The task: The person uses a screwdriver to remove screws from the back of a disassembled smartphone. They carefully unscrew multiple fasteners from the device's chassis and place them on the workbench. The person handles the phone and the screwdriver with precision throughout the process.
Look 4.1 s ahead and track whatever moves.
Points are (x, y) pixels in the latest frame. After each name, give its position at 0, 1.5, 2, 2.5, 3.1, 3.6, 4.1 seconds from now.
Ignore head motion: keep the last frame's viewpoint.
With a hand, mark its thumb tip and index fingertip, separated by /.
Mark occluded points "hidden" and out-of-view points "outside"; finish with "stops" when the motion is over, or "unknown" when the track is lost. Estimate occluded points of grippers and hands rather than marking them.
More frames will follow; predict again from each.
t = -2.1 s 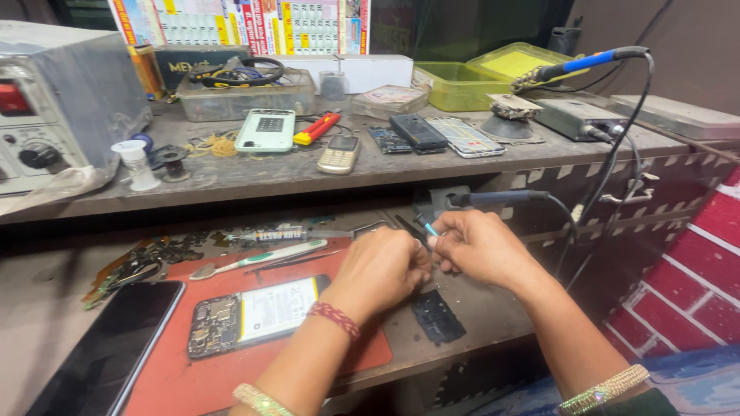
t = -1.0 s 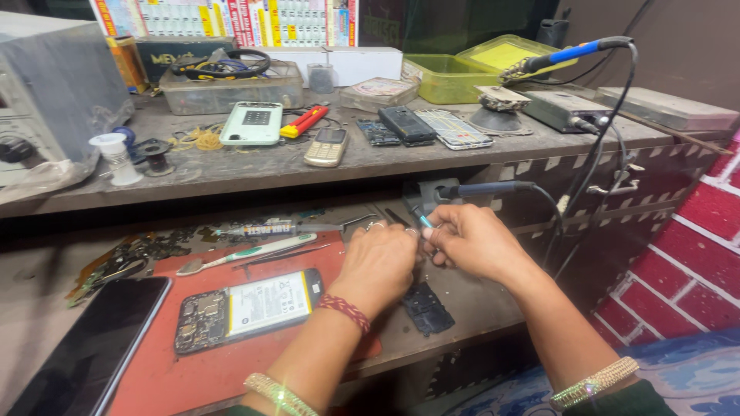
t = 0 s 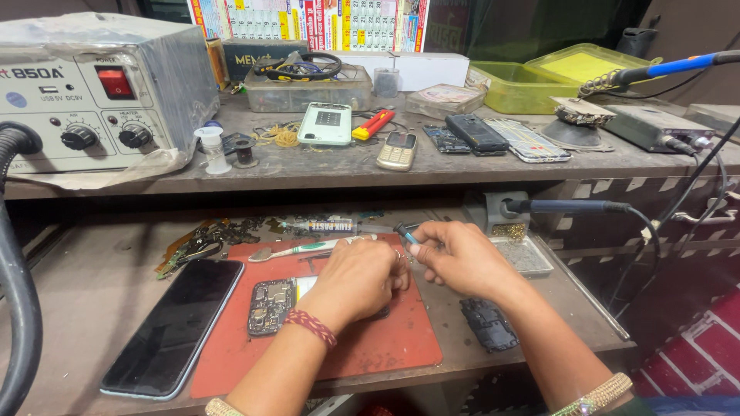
small blue and black precision screwdriver: (416, 244) (415, 271) (415, 281) (415, 274) (414, 270) (402, 243) (406, 272)
left hand: (390, 283)/(393, 287) (368, 284)/(365, 280) (366, 286)/(365, 281) (366, 287)/(365, 283) (368, 286)/(365, 280) (376, 258)/(375, 246) (365, 292)/(361, 282)
right hand: (412, 249)/(413, 247) (408, 290)/(405, 276) (413, 302)/(412, 288) (407, 292)/(403, 279) (404, 288)/(401, 278) (385, 257)/(392, 262) (388, 289)/(387, 281)

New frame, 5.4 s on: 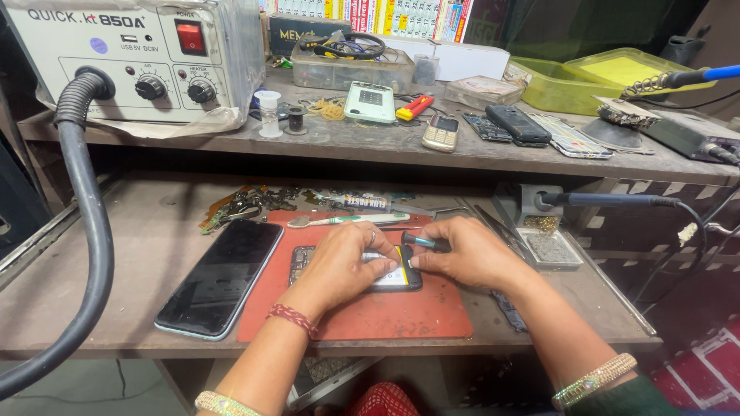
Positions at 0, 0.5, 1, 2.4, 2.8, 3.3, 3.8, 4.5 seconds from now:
small blue and black precision screwdriver: (434, 245) (437, 247) (424, 210) (435, 226) stops
left hand: (391, 267)/(392, 259) (392, 266)/(391, 259) (392, 266)/(391, 258) (390, 268)/(389, 261) (390, 267)/(389, 260) (391, 268)/(390, 261) (391, 268)/(390, 261) (418, 214)/(416, 211)
right hand: (416, 265)/(415, 246) (418, 267)/(415, 246) (421, 217)/(415, 222) (429, 216)/(437, 216) (430, 216)/(437, 216) (430, 217)/(436, 216) (428, 219)/(437, 216) (412, 226)/(442, 227)

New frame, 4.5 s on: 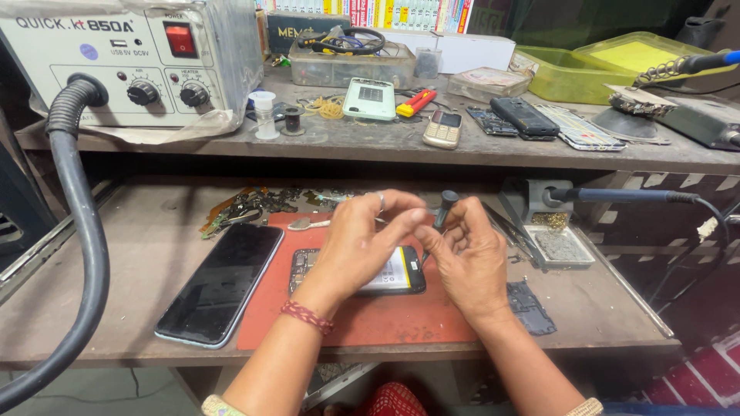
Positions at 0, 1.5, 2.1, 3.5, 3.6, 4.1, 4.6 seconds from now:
small blue and black precision screwdriver: (438, 225) (424, 228) stops
left hand: (420, 216)/(418, 211) (433, 218)/(438, 191) (433, 218)/(425, 197) (435, 223)/(426, 208) (427, 220)/(426, 202) (425, 217)/(416, 199) (423, 218)/(432, 186)
right hand: (414, 228)/(445, 228) (426, 245)/(422, 228) (415, 248)/(416, 235) (411, 246)/(412, 238) (420, 241)/(413, 231) (411, 243)/(418, 234) (415, 244)/(409, 237)

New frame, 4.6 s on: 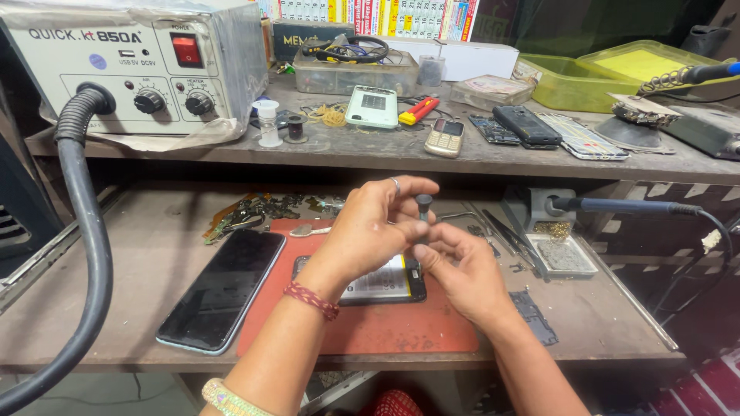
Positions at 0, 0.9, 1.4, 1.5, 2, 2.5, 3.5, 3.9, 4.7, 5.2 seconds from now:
small blue and black precision screwdriver: (422, 231) (424, 233) (426, 233) (428, 232) (451, 222) (442, 229) stops
left hand: (423, 225)/(433, 192) (434, 232)/(428, 190) (438, 232)/(432, 191) (434, 230)/(436, 187) (401, 276)/(404, 269) (394, 318)/(399, 320) (413, 280)/(410, 277) (412, 283)/(422, 283) (416, 289)/(419, 285) (417, 293)/(418, 287)
right hand: (416, 249)/(410, 242) (412, 253)/(414, 245) (412, 254)/(423, 249) (410, 256)/(416, 250) (443, 226)/(439, 227) (434, 230)/(431, 236) (432, 232)/(429, 237) stops

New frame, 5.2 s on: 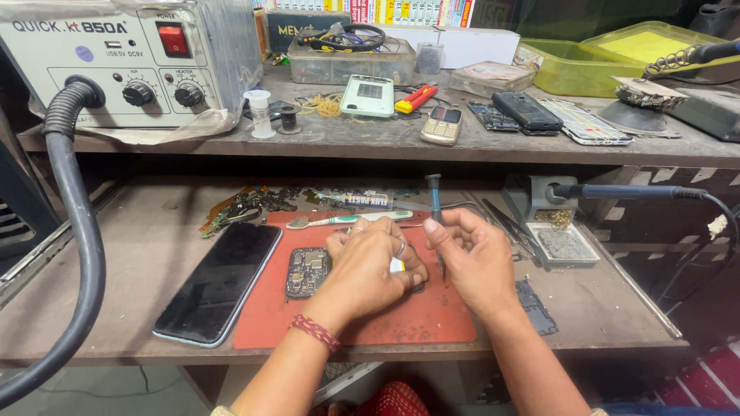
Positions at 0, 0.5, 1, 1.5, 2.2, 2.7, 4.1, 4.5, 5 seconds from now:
small blue and black precision screwdriver: (437, 220) (439, 219) (437, 222) (437, 222) (427, 228) (426, 229) (419, 231) stops
left hand: (417, 287)/(419, 280) (411, 284)/(419, 284) (414, 293)/(421, 283) (413, 292)/(421, 274) (404, 293)/(396, 251) (403, 292)/(391, 251) (418, 221)/(422, 209) (434, 236)/(420, 225) (423, 235)/(431, 220)
right hand: (427, 223)/(427, 228) (427, 224)/(427, 227) (427, 224)/(427, 229) (427, 226)/(427, 232) (419, 236)/(416, 235) (410, 245)/(420, 242) (424, 248)/(414, 237) (423, 253)/(431, 240) (425, 249)/(441, 235)

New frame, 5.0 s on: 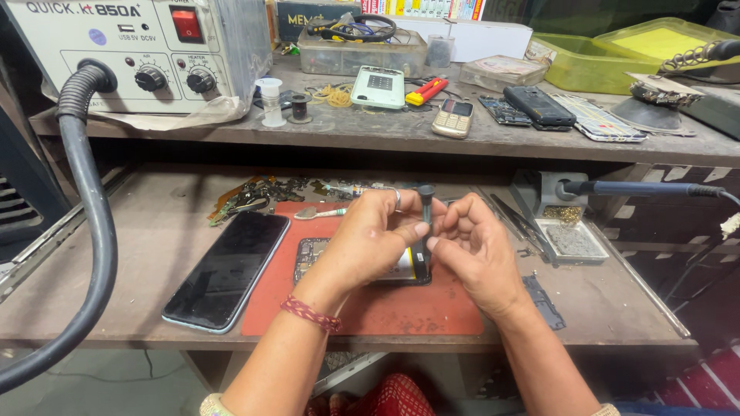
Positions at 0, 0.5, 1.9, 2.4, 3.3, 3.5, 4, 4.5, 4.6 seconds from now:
left hand: (431, 227)/(439, 212) (437, 227)/(441, 202) (427, 223)/(432, 185) (433, 225)/(424, 188) (424, 233)/(416, 195) (424, 231)/(428, 191) (436, 223)/(430, 181) (422, 223)/(430, 179) (433, 226)/(424, 180)
right hand: (431, 241)/(448, 227) (428, 243)/(443, 225) (442, 243)/(451, 202) (431, 247)/(448, 210) (422, 248)/(440, 221) (430, 243)/(439, 216) (426, 239)/(442, 216) stops

